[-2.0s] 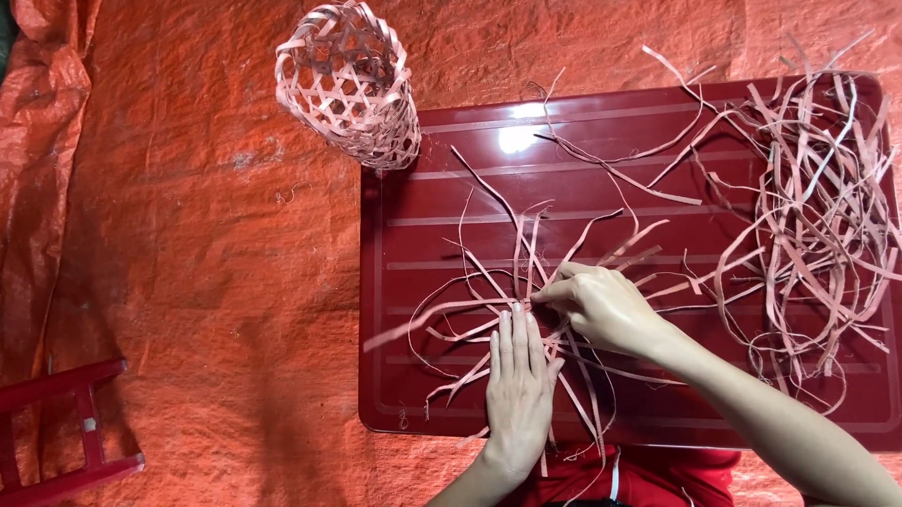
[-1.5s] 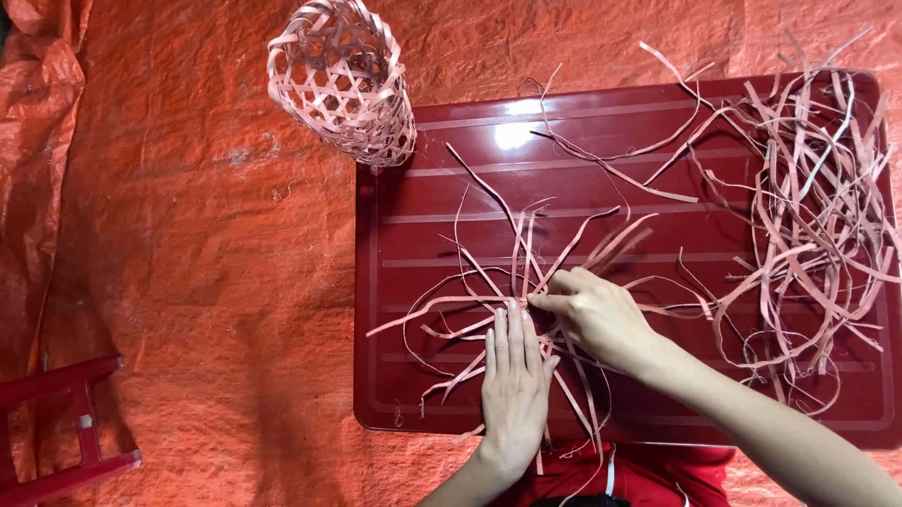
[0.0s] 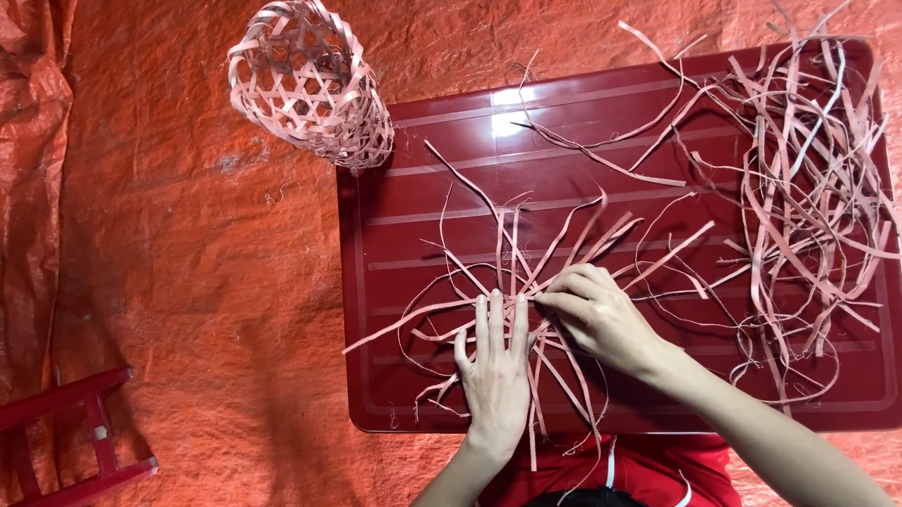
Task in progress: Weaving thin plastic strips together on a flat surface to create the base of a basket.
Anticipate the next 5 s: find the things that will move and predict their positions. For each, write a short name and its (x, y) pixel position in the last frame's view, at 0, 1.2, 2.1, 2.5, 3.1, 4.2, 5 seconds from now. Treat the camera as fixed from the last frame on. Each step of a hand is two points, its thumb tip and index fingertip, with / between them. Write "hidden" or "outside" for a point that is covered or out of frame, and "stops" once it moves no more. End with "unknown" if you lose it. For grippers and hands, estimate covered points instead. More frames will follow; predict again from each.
single pink plastic strip: hidden (777, 325) (654, 309) (594, 301) (554, 297) (554, 252) (507, 282)
left hand: (522, 342)/(521, 296) (500, 352)/(520, 299) (501, 351)/(523, 298) (512, 349)/(520, 303) (512, 351)/(518, 307) (523, 356)/(526, 308) (511, 357)/(517, 306)
right hand: (552, 313)/(535, 298) (785, 326)/(787, 315) outside (603, 331)/(577, 316) (553, 289)/(539, 281) (547, 258)/(539, 251) (527, 302)/(499, 274)

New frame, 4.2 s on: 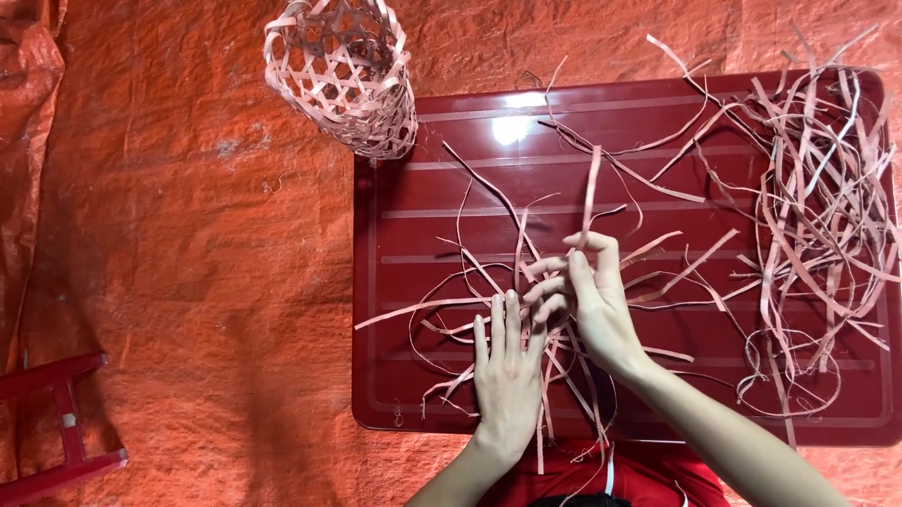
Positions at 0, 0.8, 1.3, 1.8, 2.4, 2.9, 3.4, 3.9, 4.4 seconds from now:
woven base of pink strips: (530, 310) (532, 311) (533, 311) (533, 312) (535, 314) (539, 317) (544, 317) (558, 314) (557, 308)
single pink plastic strip: (582, 251) (526, 280) (539, 288) (541, 292) (547, 303) hidden hidden hidden hidden
left hand: (536, 355)/(544, 306) (524, 355)/(536, 304) (531, 350)/(538, 301) (525, 352)/(535, 311) (546, 343)/(532, 299) (537, 348)/(531, 302) (548, 350)/(533, 300) (574, 331)/(587, 305) (565, 302)/(569, 289)
right hand: (576, 256)/(567, 249) (545, 300)/(519, 271) (564, 283)/(557, 273) (545, 300)/(552, 299) (568, 335)/(549, 301) (616, 349)/(585, 318) (614, 346)/(585, 317) (615, 351)/(590, 318) (628, 353)/(604, 316)

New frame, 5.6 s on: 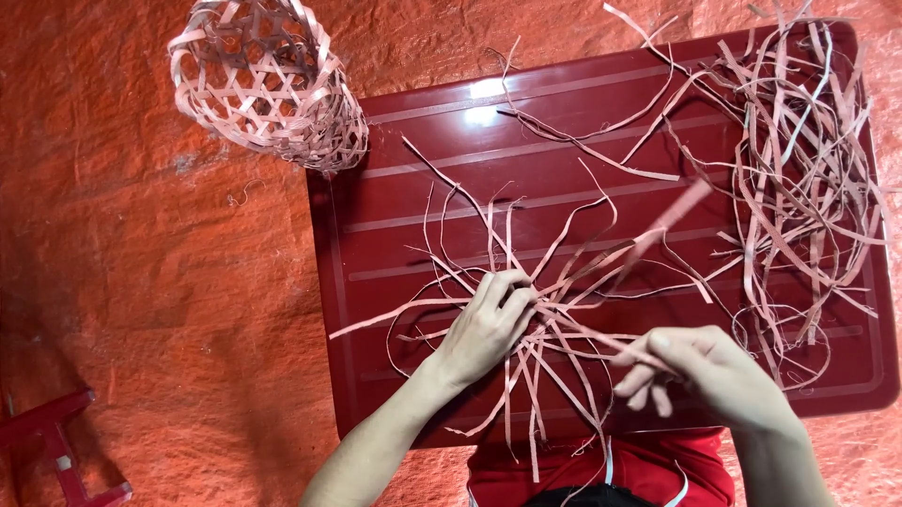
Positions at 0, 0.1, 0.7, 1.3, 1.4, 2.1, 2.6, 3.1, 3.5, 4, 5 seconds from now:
left hand: (536, 305)/(533, 294) (538, 304)/(533, 293) (532, 303)/(529, 292) (537, 308)/(532, 289) (534, 313)/(535, 293) (536, 319)/(539, 298) (538, 315)/(542, 301) (528, 305)/(541, 291) (526, 294)/(540, 283) (523, 290)/(539, 270) (521, 296)/(533, 261)
right hand: (648, 338)/(613, 360) (642, 329)/(613, 340) (574, 333)/(568, 312) (582, 341)/(563, 317) (572, 346)/(563, 322) (595, 378)/(584, 331) (649, 389)/(595, 384) (638, 361)/(621, 351) (584, 313)/(584, 318) (579, 325)/(578, 319) (555, 332)/(556, 332)

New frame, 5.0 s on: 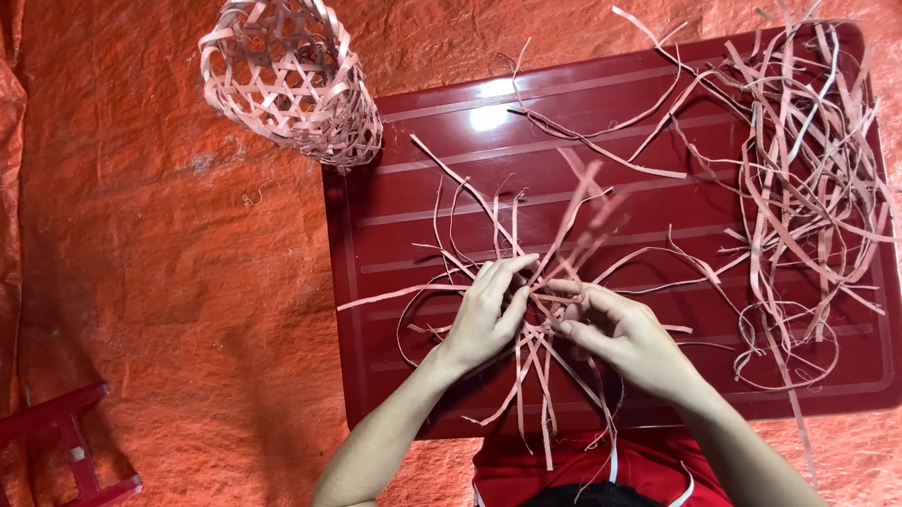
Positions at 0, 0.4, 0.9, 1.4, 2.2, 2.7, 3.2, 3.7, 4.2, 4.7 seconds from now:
left hand: (526, 288)/(538, 254) (523, 292)/(537, 246) (528, 290)/(542, 270) (531, 301)/(530, 277) (530, 304)/(526, 286) (529, 307)/(526, 290) (533, 309)/(537, 284) (527, 309)/(535, 306) stops
right hand: (559, 323)/(560, 324) (561, 330)/(567, 331) (566, 332)/(574, 331) (567, 330)/(574, 324) (582, 299)/(572, 265) (542, 287)/(539, 278) (548, 291)/(542, 277) (560, 295)/(553, 291) (556, 290)/(544, 279) (578, 306)/(578, 310)

